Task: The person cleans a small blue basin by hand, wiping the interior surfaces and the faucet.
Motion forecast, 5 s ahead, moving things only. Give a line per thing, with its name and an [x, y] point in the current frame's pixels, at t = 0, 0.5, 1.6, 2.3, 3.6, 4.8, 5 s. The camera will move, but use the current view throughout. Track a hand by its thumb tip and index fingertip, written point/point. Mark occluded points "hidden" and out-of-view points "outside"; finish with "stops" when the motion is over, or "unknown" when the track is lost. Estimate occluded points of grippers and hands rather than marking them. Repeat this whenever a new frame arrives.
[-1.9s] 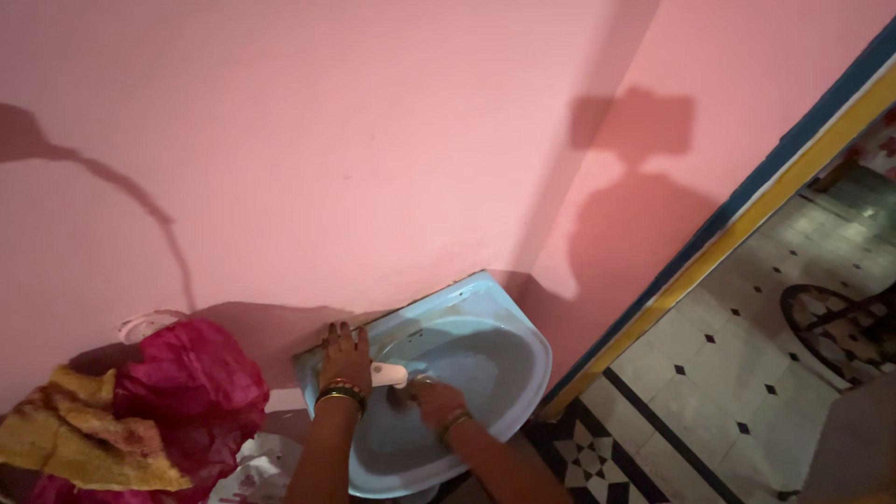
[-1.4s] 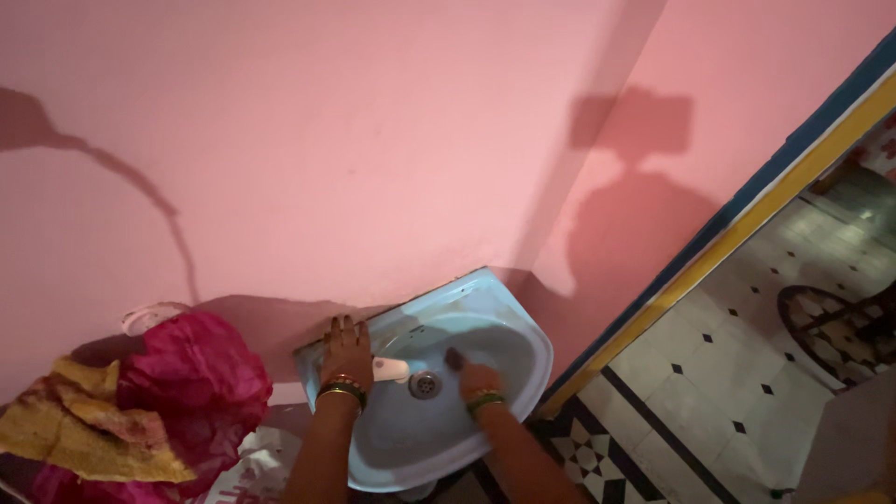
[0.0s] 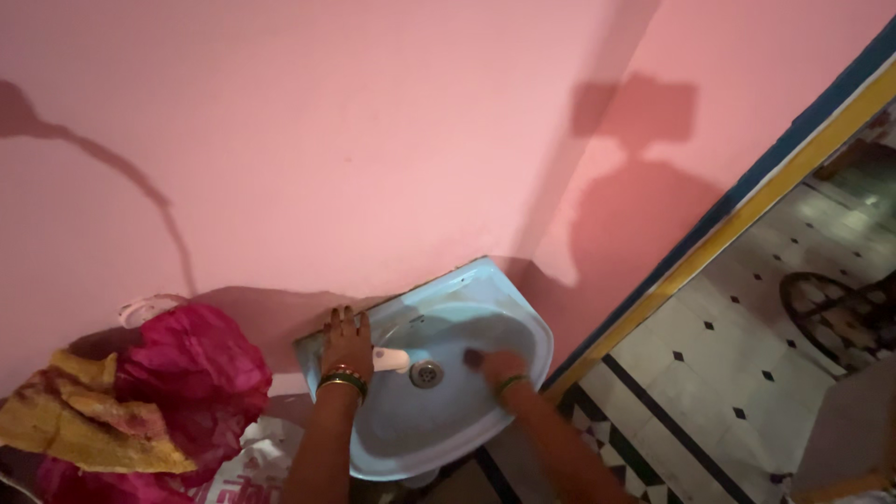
dark long-handled scrub brush: [482, 361] [483, 354] [508, 293] [549, 376] [366, 430] [375, 401] [370, 445]
left hand: [374, 347]/[362, 313] [377, 351]/[364, 312] [368, 350]/[358, 313] [373, 346]/[360, 311] [371, 346]/[370, 319] [367, 369]/[373, 329] [367, 349]/[374, 325]
right hand: [465, 361]/[480, 366] [464, 361]/[477, 359] [513, 303]/[508, 294] [564, 393]/[556, 373] [392, 440]/[373, 417] [383, 412]/[371, 393] [388, 448]/[378, 432]

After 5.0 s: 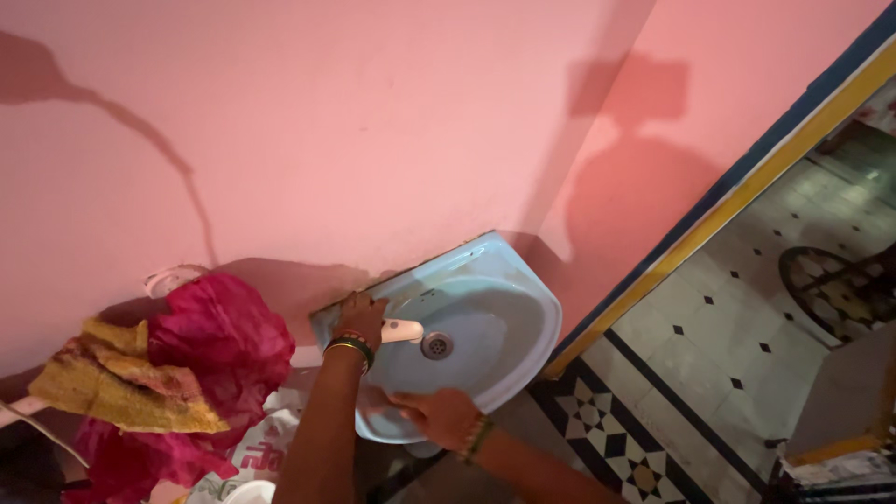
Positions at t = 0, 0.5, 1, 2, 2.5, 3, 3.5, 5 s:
dark long-handled scrub brush: [391, 405] [516, 362] [478, 340] [479, 279] [544, 242] [603, 216] stops
left hand: [381, 320]/[386, 297] [377, 331]/[387, 306] [378, 328]/[387, 306] [387, 331]/[384, 311] [398, 325]/[383, 303] [400, 327]/[377, 308] [400, 329]/[381, 299] [411, 350]/[418, 343]
right hand: [405, 411]/[394, 396] [497, 364]/[510, 374] [477, 349]/[498, 358] [444, 359]/[434, 352] [481, 339]/[475, 338] [414, 334]/[411, 344] [431, 314]/[424, 317] [428, 325]/[418, 332]

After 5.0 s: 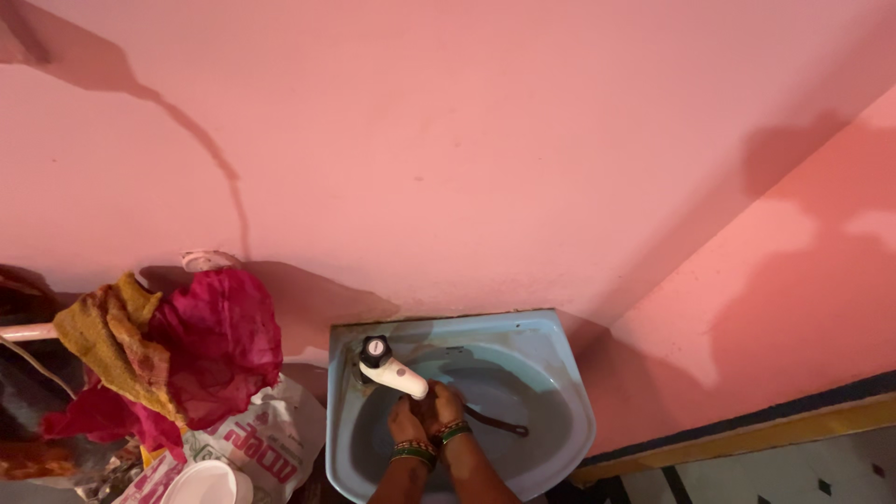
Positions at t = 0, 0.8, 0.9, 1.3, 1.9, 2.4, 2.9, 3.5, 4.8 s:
dark long-handled scrub brush: [484, 419] [484, 419] [484, 419] [484, 419] [491, 418] [486, 410] [486, 410] [480, 413] [513, 416]
left hand: [401, 390]/[414, 385] [392, 393]/[399, 394] [390, 395]/[399, 390] [403, 394]/[404, 380] [422, 388]/[429, 386] [435, 388]/[433, 391] [418, 400]/[405, 383] [402, 343]/[384, 337] [391, 403]/[369, 364]
right hand: [428, 373]/[415, 375] [407, 324]/[398, 322] [413, 331]/[406, 329] [413, 370]/[405, 374] [517, 444]/[533, 451] [456, 358]/[452, 364] [410, 391]/[407, 397] [501, 412]/[504, 409] [522, 408]/[517, 404]

